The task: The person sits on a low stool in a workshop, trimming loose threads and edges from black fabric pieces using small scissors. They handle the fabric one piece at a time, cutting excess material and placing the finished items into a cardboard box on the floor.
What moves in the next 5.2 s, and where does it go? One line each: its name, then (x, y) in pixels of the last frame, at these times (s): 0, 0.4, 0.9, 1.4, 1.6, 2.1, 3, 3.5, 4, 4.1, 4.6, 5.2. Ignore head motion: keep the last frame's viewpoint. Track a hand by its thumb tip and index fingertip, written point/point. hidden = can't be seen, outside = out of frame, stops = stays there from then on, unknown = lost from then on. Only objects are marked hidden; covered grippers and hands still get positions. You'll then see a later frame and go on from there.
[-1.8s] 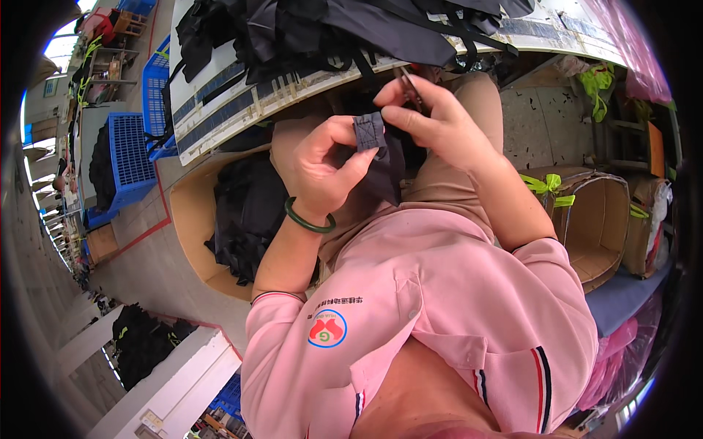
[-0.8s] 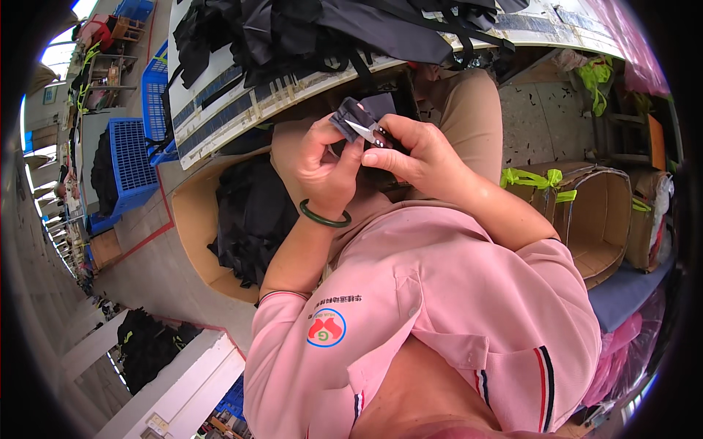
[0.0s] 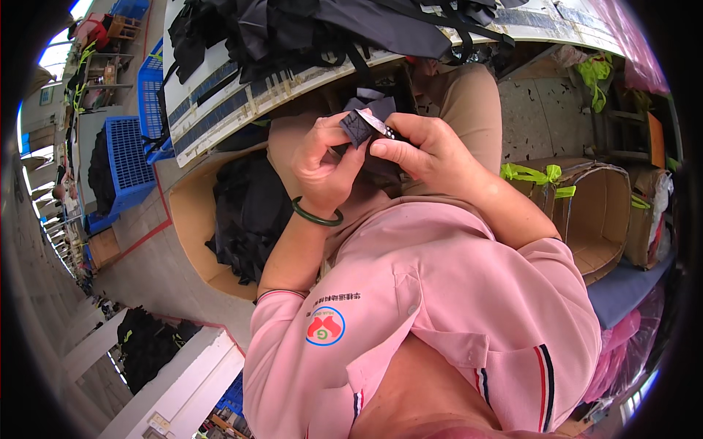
small thread snips: (386, 130) (396, 133) (399, 140) (403, 145) (406, 149) (397, 163) (405, 133) (396, 138) (397, 142) (399, 142) (414, 76) (400, 130)
black fabric piece with stitched tab: (369, 125) (374, 153) (376, 166) (378, 172) (376, 181) (366, 202) (376, 163) (374, 162) (376, 163) (377, 163) (266, 205) hidden
left hand: (365, 141)/(356, 133) (366, 152)/(362, 140) (369, 165)/(370, 150) (371, 172)/(371, 161) (360, 176)/(360, 165) (353, 188)/(363, 177) (362, 150)/(365, 137) (367, 146)/(365, 135) (373, 149)/(373, 137) (373, 150)/(373, 138) (283, 255)/(277, 249) (265, 40)/(260, 45)
right hand: (372, 149)/(392, 154) (390, 160)/(416, 148) (399, 169)/(418, 145) (402, 171)/(415, 153) (405, 179)/(416, 157) (400, 190)/(415, 165) (401, 162)/(422, 141) (390, 165)/(416, 145) (392, 165)/(415, 144) (395, 164)/(418, 144) (408, 94)/(421, 78) (385, 139)/(394, 131)

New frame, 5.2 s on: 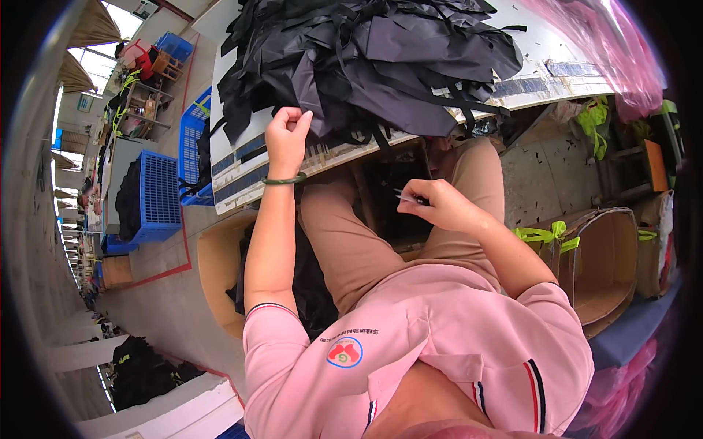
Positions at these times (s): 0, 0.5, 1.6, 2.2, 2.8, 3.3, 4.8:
small thread snips: (414, 199) (410, 191) hidden (430, 137) (442, 179) (444, 190) (450, 172)
black fabric piece with stitched tab: (308, 88) (372, 186) (404, 228) (418, 191) (380, 188) (402, 214) (373, 193)
left hand: (311, 115)/(307, 119) (398, 234)/(399, 226) (280, 45)/(280, 45) (403, 221)/(427, 220) (366, 204)/(384, 201) (412, 219)/(414, 208) (355, 196)/(366, 184)
right hand: (402, 206)/(410, 200) (393, 211)/(395, 199) (471, 281)/(478, 274) (431, 138)/(419, 161) (420, 193)/(428, 195) (428, 197)/(435, 199) (431, 183)/(438, 181)

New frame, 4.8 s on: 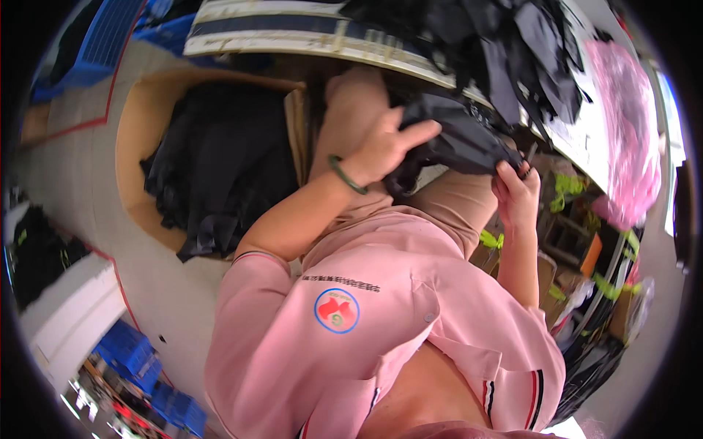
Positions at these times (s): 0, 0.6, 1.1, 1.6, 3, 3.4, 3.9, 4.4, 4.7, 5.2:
small thread snips: (524, 169) (512, 165) (528, 173) (526, 177) (517, 152) (504, 149) (488, 168) (486, 165) (488, 167) (501, 171)
black fabric piece with stitched tab: (455, 136) (478, 157) (481, 165) (480, 171) (487, 173) (477, 177) (475, 144) (474, 145) (479, 152) (476, 163)
left hand: (435, 126)/(444, 120) (487, 177)/(493, 146) (483, 166)/(481, 152) (468, 161)/(472, 151) (480, 165)/(481, 161) (470, 170)/(478, 163) (464, 147)/(473, 141) (467, 159)/(468, 150) (471, 165)/(475, 158) (466, 170)/(478, 162)
right hand: (499, 163)/(505, 165) (487, 163)/(498, 168) (505, 166)/(514, 156) (503, 183)/(512, 176) (502, 155)/(491, 149) (491, 159)/(483, 154) (487, 182)/(471, 191) (481, 180)/(474, 173) (485, 179)/(476, 172) (499, 183)/(487, 187)

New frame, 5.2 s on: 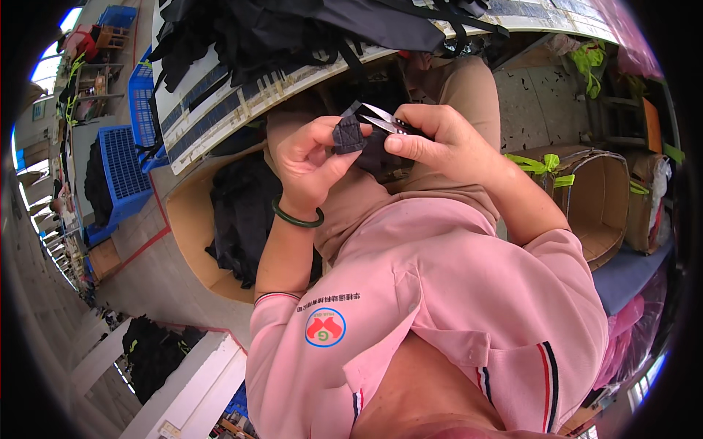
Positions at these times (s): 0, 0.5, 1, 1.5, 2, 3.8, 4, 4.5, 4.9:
small thread snips: (394, 125) (398, 141) (404, 144) (413, 166) (402, 177) (392, 141) (392, 142) (415, 111) (385, 29)
black fabric piece with stitched tab: (358, 140) (369, 166) (372, 166) (362, 204) (364, 214) (370, 165) (371, 163) (338, 156) (259, 223)
left hand: (356, 153)/(353, 140) (365, 166)/(366, 153) (370, 172)/(371, 164) (358, 193)/(367, 186) (361, 202)/(375, 198) (367, 152)/(365, 144) (371, 153)/(370, 142) (327, 161)/(324, 153) (289, 263)/(280, 259)
right hand: (384, 145)/(404, 148) (394, 172)/(416, 144) (399, 169)/(413, 153) (416, 199)/(423, 170) (410, 207)/(422, 174) (389, 169)/(412, 147) (388, 168)/(410, 143) (407, 131)/(422, 114) (370, 35)/(384, 23)

